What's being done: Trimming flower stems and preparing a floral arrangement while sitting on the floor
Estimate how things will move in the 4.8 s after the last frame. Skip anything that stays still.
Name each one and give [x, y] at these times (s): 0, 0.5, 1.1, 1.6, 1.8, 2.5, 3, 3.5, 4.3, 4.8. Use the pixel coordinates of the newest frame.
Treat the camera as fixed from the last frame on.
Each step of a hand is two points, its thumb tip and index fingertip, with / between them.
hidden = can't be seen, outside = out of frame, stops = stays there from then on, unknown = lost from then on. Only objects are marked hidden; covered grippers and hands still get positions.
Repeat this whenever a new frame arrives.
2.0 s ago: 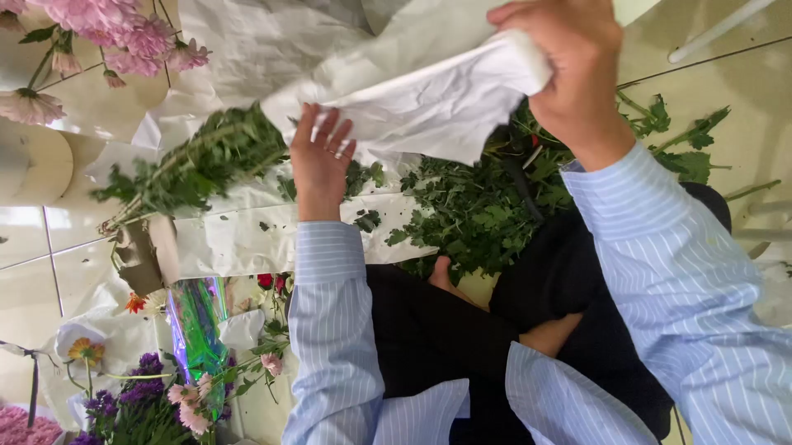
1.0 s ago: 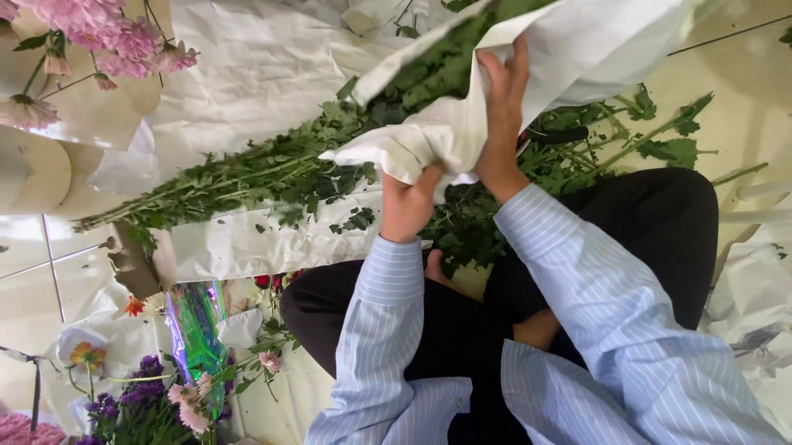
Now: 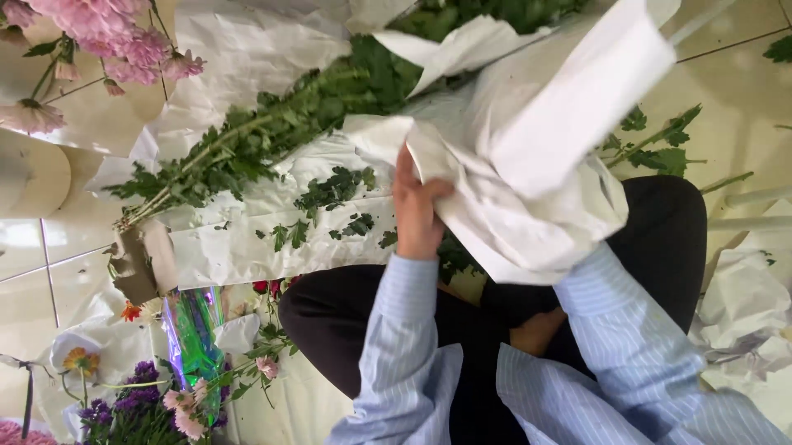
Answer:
large white wrapping paper: [526, 173] [541, 220] [478, 186] [412, 172] [407, 172] [377, 172] [306, 233] [327, 221] [317, 215] [317, 215]
bunch of leafy white chrysanthemums: [328, 93] [328, 93] [328, 93] [328, 93] [328, 93] [328, 93] [328, 93] [328, 93] [346, 61] [318, 53]
torn piece of white paper: [458, 49] [458, 49] [458, 49] [438, 42] [433, 47] [433, 72] [444, 76] stops
left hand: [452, 189]/[411, 130] [489, 244]/[492, 232] [443, 242]/[451, 214] [399, 199]/[396, 192] [403, 197]/[400, 188] [362, 204]/[368, 191] [239, 216]/[232, 198] [356, 196]/[341, 191] [243, 142]/[218, 120] [221, 135]/[193, 101]
right hand: [495, 244]/[505, 221] [506, 249]/[513, 225] [497, 232]/[500, 203] [464, 75]/[483, 47] [444, 111]/[460, 61] [401, 143]/[412, 122] [365, 258]/[355, 251] [422, 279]/[417, 272] [437, 297]/[417, 275] [436, 294]/[418, 273]

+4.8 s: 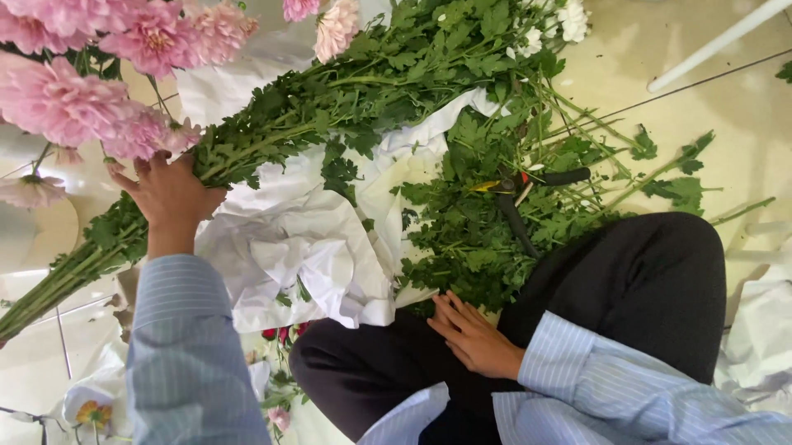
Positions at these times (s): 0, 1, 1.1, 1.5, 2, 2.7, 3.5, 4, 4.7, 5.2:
bunch of leafy white chrysanthemums: [316, 111] [339, 162] [337, 156] [346, 163] [328, 176] [352, 186] [391, 172] [382, 153] [423, 124] [427, 128]
left hand: [222, 190]/[192, 158] [309, 294]/[275, 283] [306, 287]/[272, 276] [344, 292]/[291, 265] [322, 395]/[254, 350] outside/[300, 400] unknown
right hand: [448, 341]/[429, 320] [309, 172]/[338, 156] [295, 163]/[334, 148] [345, 165]/[370, 156] [326, 126]/[383, 97] [348, 150]/[383, 132] [462, 133]/[433, 141] [481, 71]/[469, 80] outside outside/[492, 10]

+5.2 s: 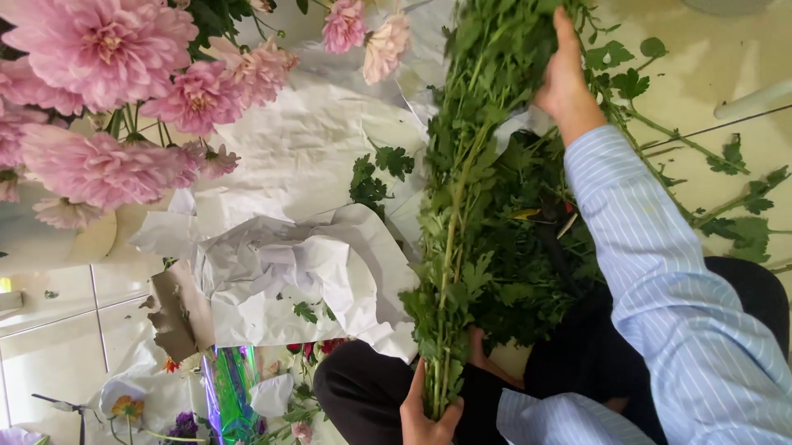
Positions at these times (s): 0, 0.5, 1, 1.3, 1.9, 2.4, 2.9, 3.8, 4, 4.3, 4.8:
bunch of leafy white chrysanthemums: [470, 148] [486, 176] [491, 220] [503, 232] [487, 259] [438, 270] [444, 278] [448, 274] [440, 281] [434, 296] [445, 293]
small green leaf sprig: hidden hidden hidden hidden hidden [376, 358] [332, 387] [375, 324] stops
left hand: [461, 397]/[426, 354] [473, 429]/[432, 373] [454, 431]/[451, 392] outside/[482, 401] [452, 398]/[461, 412] [372, 391]/[388, 412] [300, 390]/[320, 408] [399, 429]/[408, 400] outside outside outside
right hand: [559, 6]/[550, 22] [492, 267]/[498, 236] [472, 382]/[467, 343] [485, 395]/[483, 348] [475, 391]/[465, 345] [411, 372]/[411, 322] [428, 373]/[427, 329] [431, 373]/[429, 323] [422, 371]/[420, 334] [420, 373]/[420, 332] [460, 397]/[474, 400]

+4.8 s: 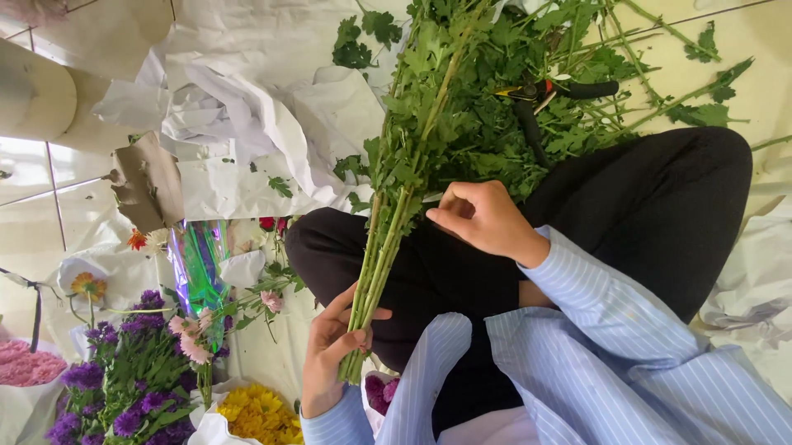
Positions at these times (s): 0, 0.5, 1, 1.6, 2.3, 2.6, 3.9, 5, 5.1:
bunch of leafy white chrysanthemums: [423, 111] [431, 97] [422, 92] [407, 110] [400, 113] [413, 110] [466, 59] [492, 26] [497, 28]
red rubber band: [359, 344] [348, 341] [345, 343] [337, 342] hidden hidden hidden [327, 314] [327, 314]
left hand: [364, 330]/[364, 280] [346, 338]/[359, 285] [329, 334]/[337, 330] [300, 335]/[317, 350] [258, 444]/[260, 441] [278, 326]/[266, 318] [437, 318]/[426, 265] [450, 233]/[469, 249] [463, 240]/[476, 248]
right hand: [429, 214]/[443, 221] [362, 264]/[359, 266] [366, 274]/[360, 262] [341, 264]/[354, 254] [356, 236]/[359, 233] [375, 231]/[368, 233] outside [495, 49]/[525, 10] [495, 100]/[517, 73]

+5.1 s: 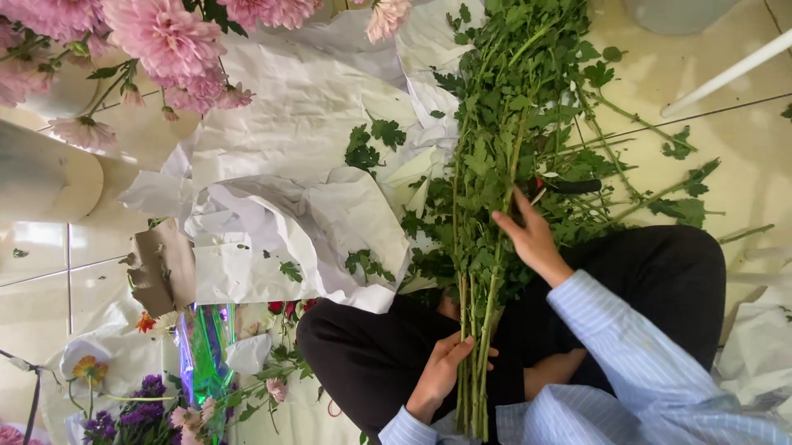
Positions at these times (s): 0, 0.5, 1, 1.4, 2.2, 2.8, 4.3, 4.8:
bunch of leafy white chrysanthemums: [495, 148] [509, 163] [514, 178] [510, 179] [509, 165] stops
left hand: [473, 337]/[486, 344] [512, 344]/[497, 353] [512, 344]/[498, 318] [517, 339]/[498, 319] [493, 334]/[475, 301] [498, 331]/[484, 303] [512, 333]/[484, 304] [512, 330]/[478, 301]
right hand: [496, 210]/[514, 182] [489, 302]/[508, 264] [494, 304]/[504, 274] [497, 313]/[516, 273] [500, 309]/[506, 281] [499, 308]/[506, 281] unknown

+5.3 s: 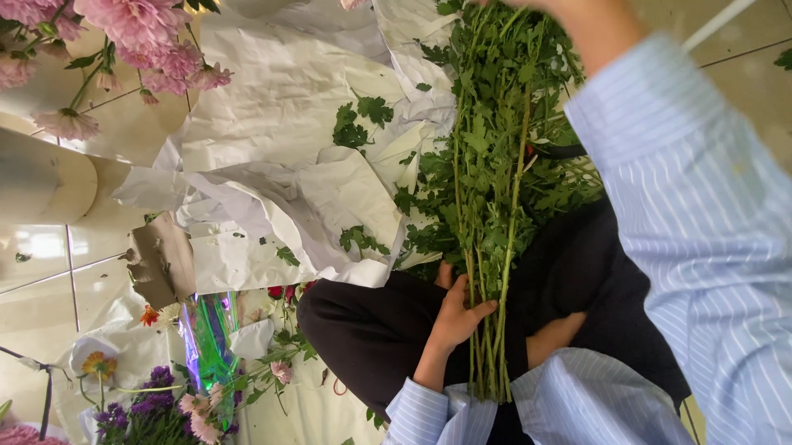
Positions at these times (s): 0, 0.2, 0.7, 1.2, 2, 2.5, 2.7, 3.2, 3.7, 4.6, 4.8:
left hand: [501, 299]/[473, 275] [496, 301]/[481, 278] [491, 300]/[473, 280] [457, 296]/[456, 274] [511, 301]/[483, 279] [448, 300]/[449, 281] [465, 297]/[454, 279] [456, 283]/[453, 274] [463, 284]/[458, 272] [476, 284]/[462, 261] [491, 290]/[458, 263]

